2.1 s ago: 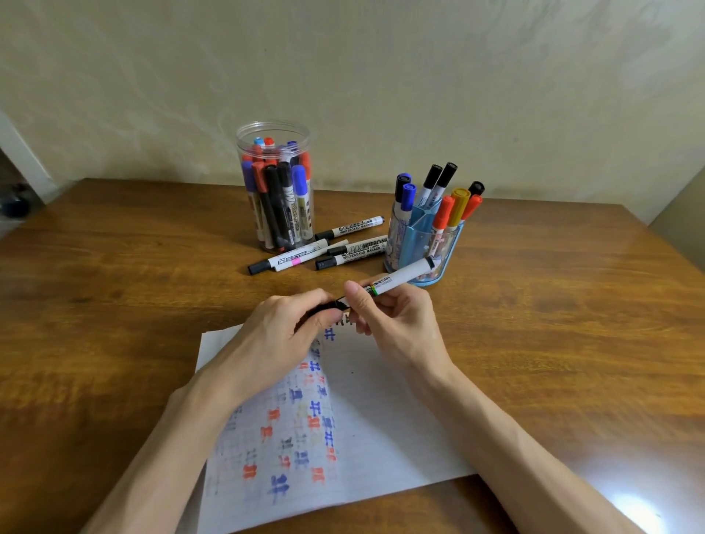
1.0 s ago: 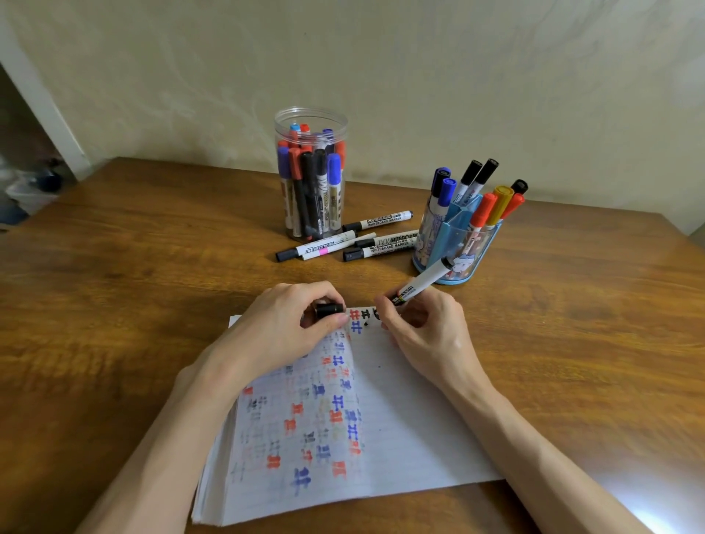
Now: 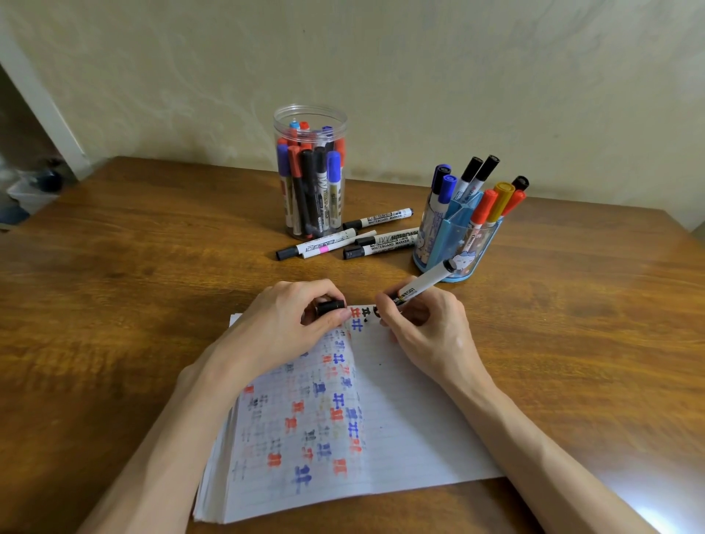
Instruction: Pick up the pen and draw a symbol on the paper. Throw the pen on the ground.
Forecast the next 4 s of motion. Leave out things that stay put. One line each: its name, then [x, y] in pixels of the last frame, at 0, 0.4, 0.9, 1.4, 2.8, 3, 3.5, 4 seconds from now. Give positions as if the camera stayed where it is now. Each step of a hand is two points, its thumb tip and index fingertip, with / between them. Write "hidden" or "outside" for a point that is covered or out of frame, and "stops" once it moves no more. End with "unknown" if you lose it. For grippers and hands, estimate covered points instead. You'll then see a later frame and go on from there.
black and white marker with pink band: [420, 284] [428, 281] [429, 279] [404, 290] [306, 269] [163, 302] outside hidden
left hand: [350, 311]/[349, 302] [350, 311]/[349, 301] [350, 309]/[362, 289] [354, 307]/[354, 291] [299, 246]/[305, 234] [152, 262]/[166, 241] outside outside
right hand: [380, 295]/[384, 309] [389, 291]/[393, 308] [396, 283]/[395, 290] [385, 288]/[378, 286] [334, 328]/[325, 293] [267, 348]/[243, 315] outside outside

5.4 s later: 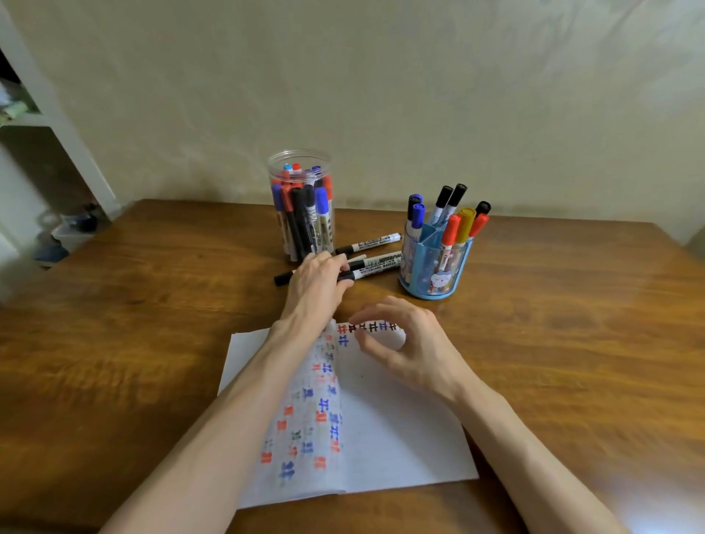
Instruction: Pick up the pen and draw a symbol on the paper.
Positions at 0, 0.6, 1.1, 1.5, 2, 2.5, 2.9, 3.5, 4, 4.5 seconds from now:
white board marker with black cap: [371, 269] [391, 291] [395, 298] [430, 286] [409, 300] [408, 301] [404, 304] [404, 307] [411, 303] [415, 298]
left hand: [352, 276]/[346, 258] [346, 306]/[350, 293] [352, 317]/[367, 315] [323, 308]/[334, 305] [332, 330]/[338, 320] [331, 328]/[337, 320] [332, 329]/[338, 319] [332, 327]/[337, 314] [331, 327]/[337, 311] [333, 326]/[339, 303]
right hand: [356, 332]/[350, 321] [368, 297]/[365, 303] [370, 296]/[368, 308] [402, 281]/[398, 304] [366, 314]/[367, 319] [365, 318]/[369, 322] [362, 319]/[365, 325] [362, 321]/[364, 327] [369, 316]/[371, 322] [378, 304]/[379, 303]

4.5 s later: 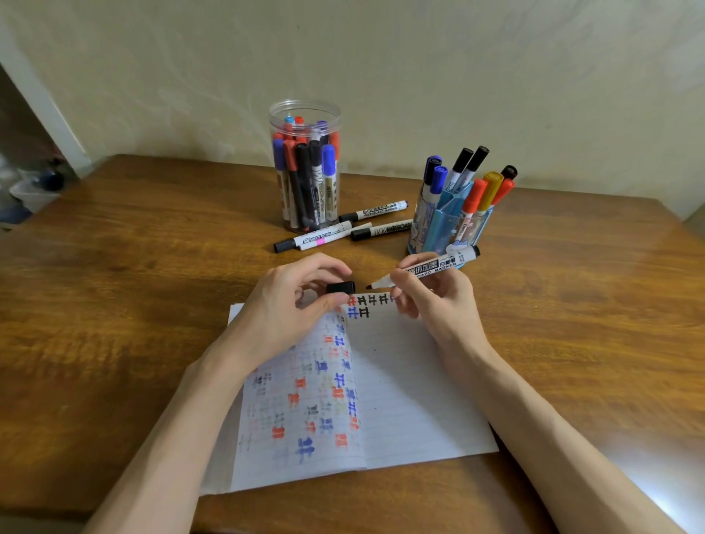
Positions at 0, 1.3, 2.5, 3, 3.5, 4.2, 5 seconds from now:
white board marker with black cap: [424, 269] [378, 287] [456, 182] [440, 214] stops
slim white pen with pink band: [335, 236] [335, 236] [335, 236] [335, 236] [335, 236] [347, 226] [423, 269]
left hand: [346, 297]/[353, 272] [339, 283]/[354, 271] [471, 144]/[475, 96] [435, 199]/[438, 162] [317, 253]/[303, 239] [312, 241]/[308, 243] [348, 279]/[353, 285]
right hand: [394, 274]/[395, 273] [393, 288]/[392, 277] [451, 258]/[487, 212] [450, 256]/[487, 213] [429, 267]/[442, 236] [396, 272]/[391, 268] [397, 275]/[392, 288]

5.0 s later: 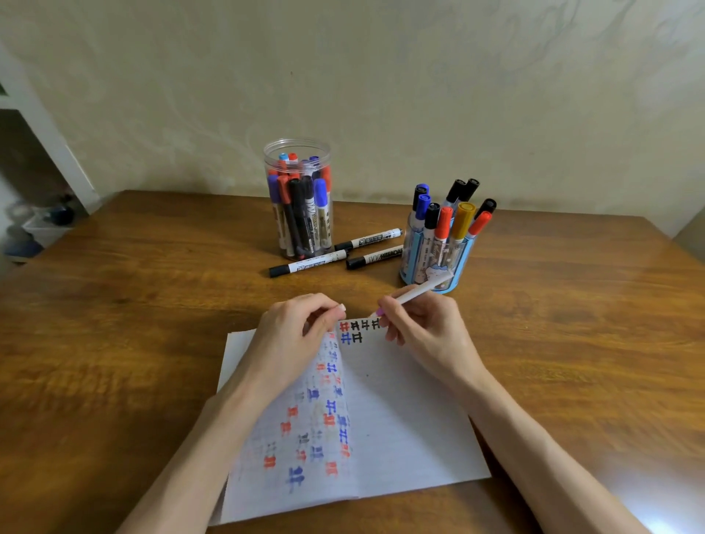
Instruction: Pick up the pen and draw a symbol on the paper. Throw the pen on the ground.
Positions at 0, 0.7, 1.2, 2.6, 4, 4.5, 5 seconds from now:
slim white pen with pink band: [412, 294] [404, 305] [407, 303] [398, 301] [374, 303] [264, 316] outside
left hand: [339, 307]/[345, 312] [337, 313]/[338, 309] [337, 312]/[336, 308] [346, 324]/[349, 310] [336, 303]/[340, 298] [235, 281]/[247, 279] outside
right hand: [387, 301]/[383, 314] [377, 319]/[375, 328] [380, 319]/[378, 326] [380, 306]/[380, 307] [393, 305]/[394, 304] [333, 362]/[312, 338] [78, 497]/[65, 441]

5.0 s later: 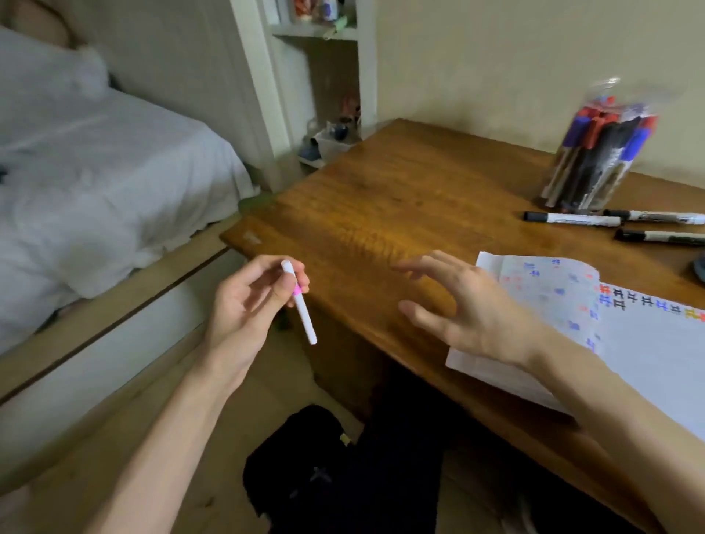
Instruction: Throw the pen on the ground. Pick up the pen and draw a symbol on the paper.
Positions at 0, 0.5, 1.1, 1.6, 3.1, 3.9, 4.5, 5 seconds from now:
white whiteboard marker with black cap: [663, 237] [663, 237] [663, 237] [663, 237] outside outside outside outside
left hand: [294, 276]/[303, 274] [311, 263]/[333, 271] [638, 228]/[649, 227] [628, 243]/[619, 214] [650, 285]/[666, 297] [671, 291]/[668, 289] [655, 291]/[656, 303] [674, 297]/[679, 283]
right hand: [400, 304]/[390, 270] [419, 270]/[412, 243] [652, 302]/[651, 283] [683, 296]/[686, 277] [696, 276]/[680, 287] [703, 273]/[682, 286] outside/[684, 292] [701, 279]/[679, 281]

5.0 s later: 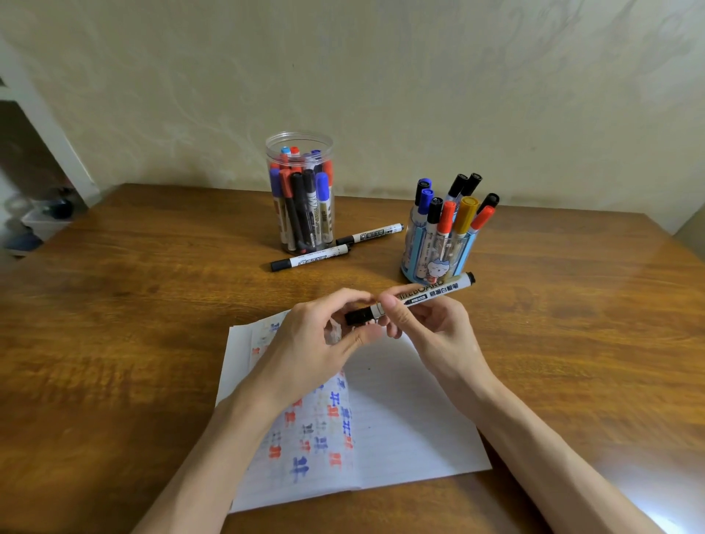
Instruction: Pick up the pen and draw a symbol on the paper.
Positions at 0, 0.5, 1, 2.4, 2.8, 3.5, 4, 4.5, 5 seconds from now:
white whiteboard marker with black cap: [411, 298] [437, 285] [417, 288] [422, 291] [416, 294] [427, 289] [413, 291] [395, 301] [384, 316]
left hand: [377, 325]/[381, 305] [353, 309]/[361, 321] [349, 312]/[350, 313] [351, 317]/[348, 317] [351, 317]/[348, 317] [350, 318]/[354, 306] [353, 324]/[349, 302] [346, 320]/[349, 303] [336, 318]/[350, 305]
right hand: [389, 300]/[381, 304] [409, 287]/[401, 298] [382, 306]/[381, 314] [388, 309]/[390, 321] [381, 312]/[383, 323] [391, 308]/[392, 320] [390, 294]/[389, 298] [405, 291]/[393, 303] [395, 324]/[393, 314]

